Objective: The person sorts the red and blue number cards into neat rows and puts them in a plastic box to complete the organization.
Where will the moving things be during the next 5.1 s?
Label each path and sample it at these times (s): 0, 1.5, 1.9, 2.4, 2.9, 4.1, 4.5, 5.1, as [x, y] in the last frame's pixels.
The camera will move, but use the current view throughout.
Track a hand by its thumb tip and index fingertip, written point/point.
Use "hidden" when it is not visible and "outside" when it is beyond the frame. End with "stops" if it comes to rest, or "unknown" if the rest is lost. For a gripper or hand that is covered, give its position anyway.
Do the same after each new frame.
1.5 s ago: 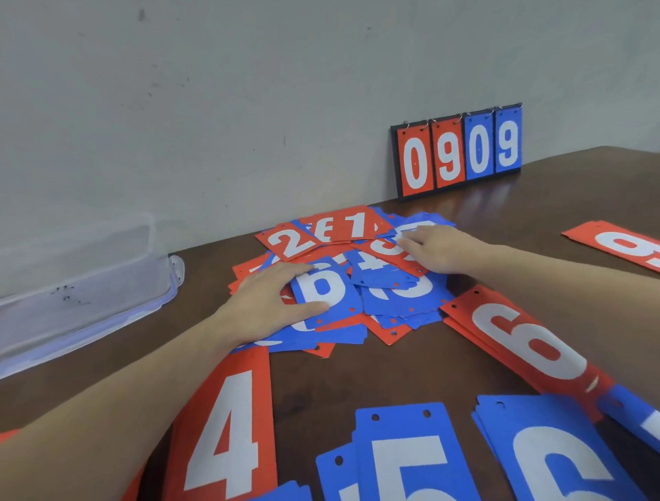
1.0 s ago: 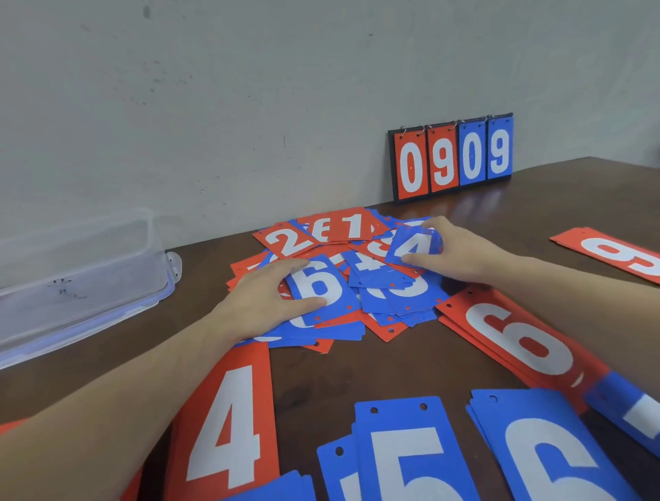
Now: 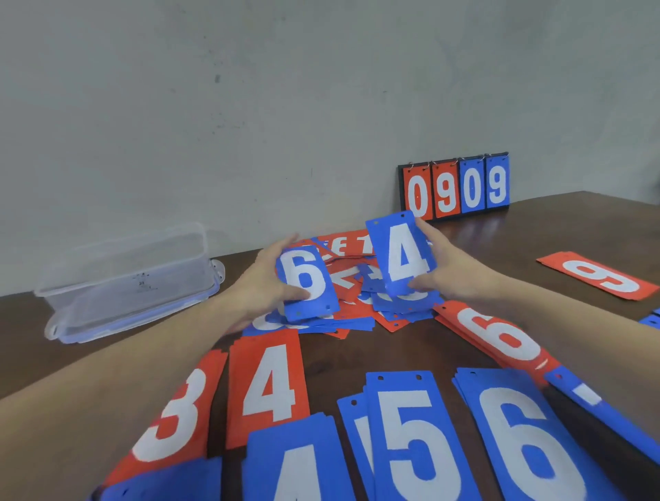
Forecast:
blue number 9 card: [305, 280] outside outside outside outside [594, 325] outside outside
blue number 4 card: [402, 253] [200, 341] [101, 394] outside [179, 433] [305, 471] stops
left hand: [309, 300]/[299, 238] outside outside outside outside [567, 286]/[559, 277] outside [572, 276]/[571, 272]
right hand: [413, 286]/[411, 221] [191, 325]/[171, 309] [91, 365]/[70, 383] outside [141, 412]/[131, 383] outside outside outside/[658, 290]

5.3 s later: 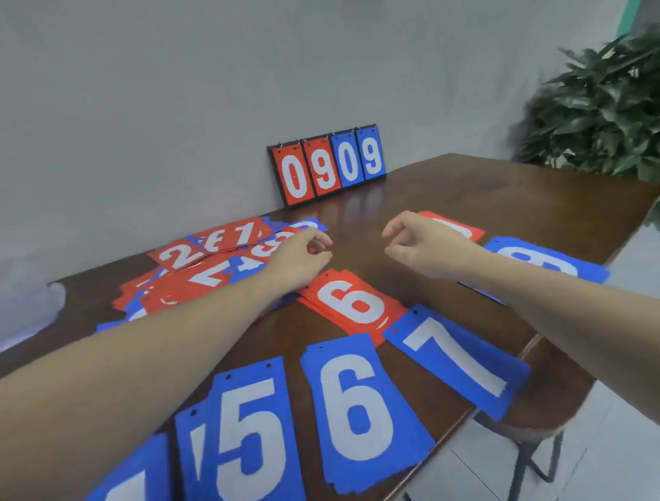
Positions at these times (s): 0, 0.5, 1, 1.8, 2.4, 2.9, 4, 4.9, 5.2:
red number 2 card: [177, 255] [177, 255] [181, 252] [186, 243] [136, 276] outside outside hidden hidden
red number 9 card: [270, 246] [270, 246] [275, 241] [265, 241] [217, 265] [132, 325] outside [375, 271] [440, 238]
left hand: [328, 253]/[331, 246] [196, 269]/[195, 255] [195, 251]/[180, 242] [192, 247]/[177, 223] [128, 310]/[116, 244] outside outside [259, 300]/[266, 282] [306, 261]/[314, 252]
right hand: [387, 246]/[385, 236] [287, 256]/[281, 251] [255, 249]/[284, 223] [265, 255]/[271, 214] [237, 295]/[241, 233] [168, 290]/[163, 298] [31, 394]/[16, 347] [386, 252]/[374, 243] [442, 223]/[436, 210]

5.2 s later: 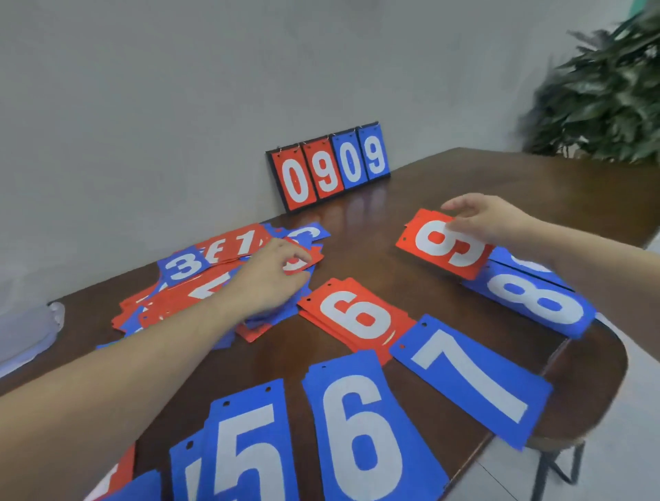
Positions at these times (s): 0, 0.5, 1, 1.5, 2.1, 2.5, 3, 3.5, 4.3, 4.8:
red number 9 card: [445, 243] [447, 229] [434, 225] stops
red number 1 card: [245, 242] [245, 242] [245, 242] [245, 242] [242, 249] [239, 261] [236, 258] [126, 304] outside outside
red number 9 card: [301, 258] [301, 258] [301, 258] [301, 258] [316, 261] [311, 251] [304, 243] [216, 271] outside [3, 433]
left hand: [304, 273]/[312, 262] [290, 247]/[297, 241] [235, 269]/[241, 256] [191, 264]/[192, 256] [239, 263]/[248, 242] [248, 255]/[231, 246] [248, 265]/[218, 231] [121, 304]/[107, 272] outside outside
right hand: [447, 225]/[440, 211] [449, 221]/[441, 214] [358, 224]/[353, 225] [270, 245]/[270, 239] [292, 269]/[308, 226] [309, 249]/[313, 237] [302, 230]/[306, 227] [213, 262]/[209, 261] outside outside

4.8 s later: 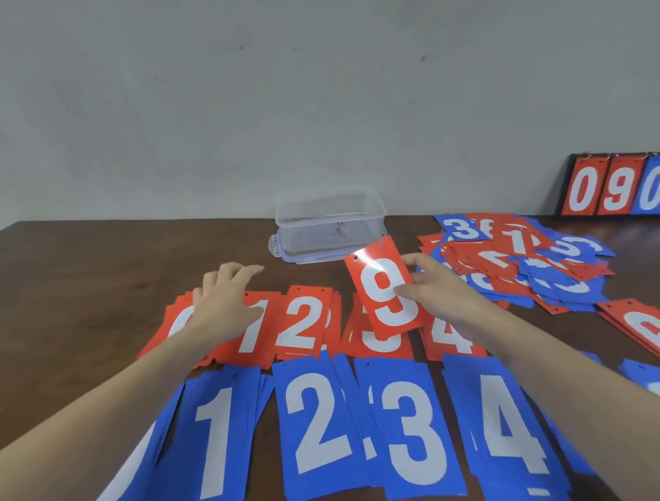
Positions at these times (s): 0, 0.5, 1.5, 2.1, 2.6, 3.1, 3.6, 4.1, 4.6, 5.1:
red number 9 card: [386, 288] [535, 291] outside outside stops
blue number 3 card: [460, 228] [460, 228] [460, 228] [460, 228] [460, 228] [462, 229] [458, 232] [460, 217] [397, 245] [269, 273]
red number 1 card: [516, 241] [516, 241] [516, 241] [516, 241] [516, 241] [514, 240] [511, 240] [515, 235] [496, 259] [375, 287]
left hand: [259, 306]/[260, 263] [428, 280]/[430, 251] [638, 286]/[648, 266] [569, 276]/[577, 256] [486, 256]/[484, 239] [467, 230]/[455, 219] [470, 234]/[457, 211] [467, 226]/[459, 203] [399, 256]/[399, 222] [263, 274]/[245, 234]
right hand: [392, 286]/[392, 266] [559, 283]/[550, 258] outside outside [594, 255]/[585, 249] [538, 233]/[528, 227] [503, 247]/[509, 222] [520, 248]/[515, 207] [501, 249]/[486, 232] [383, 286]/[386, 241]

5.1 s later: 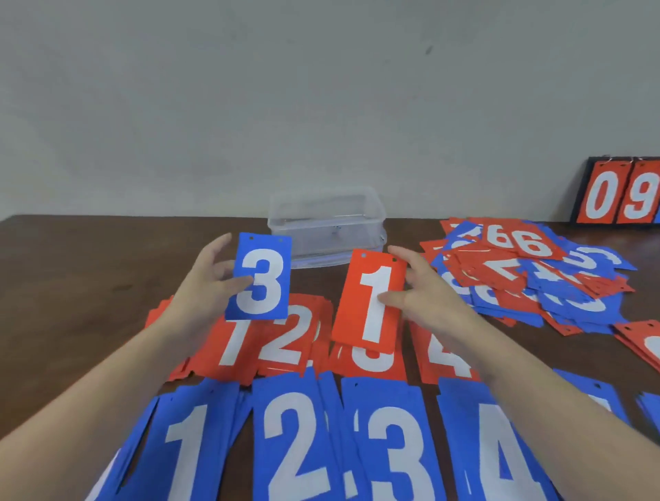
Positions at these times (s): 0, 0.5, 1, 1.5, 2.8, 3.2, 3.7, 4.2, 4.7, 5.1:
blue number 3 card: [260, 278] [173, 294] [232, 319] [375, 386] [379, 418] stops
red number 1 card: [370, 300] [244, 322] stops
red number 7 card: [500, 269] [500, 269] [500, 269] [500, 269] [500, 269] [499, 269] [491, 265] [492, 263] [479, 240] [453, 258]
red number 6 card: [531, 243] [531, 243] [531, 243] [531, 243] [531, 243] [536, 242] [535, 256] [531, 250] [541, 244] [538, 293]
left hand: [251, 280]/[235, 237] [160, 308]/[121, 248] [205, 307]/[199, 277] [352, 356]/[353, 325] [477, 266]/[478, 255] [497, 283]/[498, 262] [496, 279]/[488, 248] [489, 273]/[485, 244] [465, 257]/[457, 207] [425, 256]/[423, 245]
right hand: [380, 298]/[386, 249] [255, 305]/[255, 279] [288, 289]/[294, 263] [445, 292]/[447, 273] [563, 267]/[556, 256] [547, 254]/[541, 233] [533, 256]/[539, 251] [528, 263]/[538, 233] [547, 254]/[549, 232] [546, 307]/[564, 263]

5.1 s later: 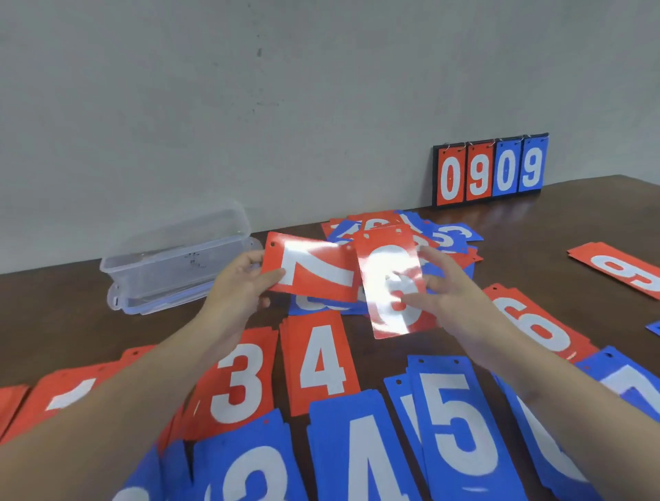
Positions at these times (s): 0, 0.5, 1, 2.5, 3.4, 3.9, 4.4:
red number 7 card: [311, 267] [243, 324] [269, 333] [559, 281] [555, 282] stops
red number 6 card: [394, 284] [367, 315] [428, 328] [520, 323] stops
left hand: [283, 269]/[280, 259] [206, 302]/[213, 285] [236, 305]/[244, 281] [536, 255]/[532, 245] [444, 260]/[450, 249] [370, 266]/[360, 243] [366, 268]/[357, 252]
right hand: [399, 298]/[408, 251] [386, 300]/[378, 306] [433, 312]/[435, 277] outside/[646, 268] [529, 266]/[521, 260] [439, 247]/[430, 243] [403, 243]/[413, 232]

